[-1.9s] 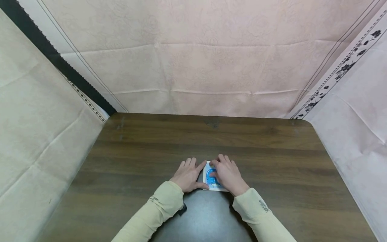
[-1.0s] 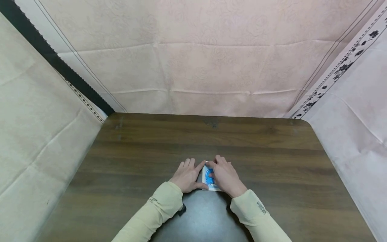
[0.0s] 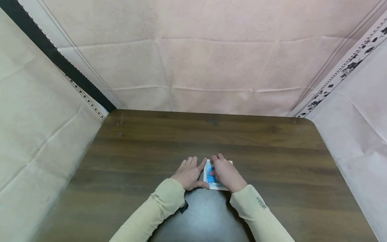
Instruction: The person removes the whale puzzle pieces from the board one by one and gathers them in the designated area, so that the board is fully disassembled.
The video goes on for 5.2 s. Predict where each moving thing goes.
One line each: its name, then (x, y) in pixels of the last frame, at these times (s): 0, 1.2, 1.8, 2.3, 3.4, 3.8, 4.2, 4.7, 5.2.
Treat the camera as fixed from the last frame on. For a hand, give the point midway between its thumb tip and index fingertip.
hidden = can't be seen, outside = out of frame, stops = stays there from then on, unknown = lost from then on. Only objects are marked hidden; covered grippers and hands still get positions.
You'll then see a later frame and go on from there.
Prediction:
light blue corner puzzle piece: (210, 166) (210, 165) (210, 165) (210, 165) (221, 166) (250, 166) stops
right hand: (208, 168) (209, 168) (209, 166) (208, 166) (222, 164) (250, 164) (249, 167) stops

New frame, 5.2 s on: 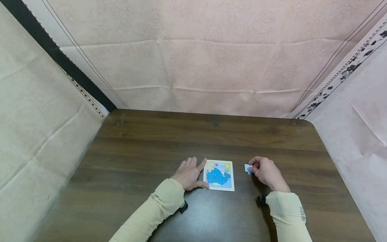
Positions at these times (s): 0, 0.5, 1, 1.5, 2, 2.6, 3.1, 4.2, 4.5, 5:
right hand: (248, 168) (248, 168) (231, 165) (216, 170) (215, 170) (215, 169) (216, 170) (212, 170) stops

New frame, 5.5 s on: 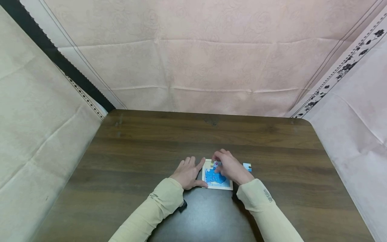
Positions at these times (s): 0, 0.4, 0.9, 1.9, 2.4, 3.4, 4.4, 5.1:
puzzle piece with pink spot: (216, 165) (217, 166) (229, 160) (264, 169) (261, 168) stops
right hand: (212, 167) (213, 167) (227, 161) (261, 168) (261, 166) (259, 168) (257, 167) (250, 163)

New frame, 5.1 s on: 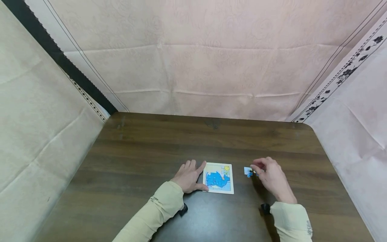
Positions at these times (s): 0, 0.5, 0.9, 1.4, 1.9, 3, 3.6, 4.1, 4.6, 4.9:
right hand: (251, 166) (228, 172) stops

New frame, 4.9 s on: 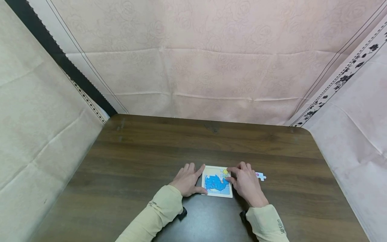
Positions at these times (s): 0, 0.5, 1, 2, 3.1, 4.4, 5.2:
puzzle piece with yellow sun: (225, 173) (224, 173) (225, 173) (225, 173) (224, 174) (272, 177) (271, 178)
right hand: (226, 175) (225, 177) (224, 176) (225, 175) (223, 175) (275, 176) (274, 177)

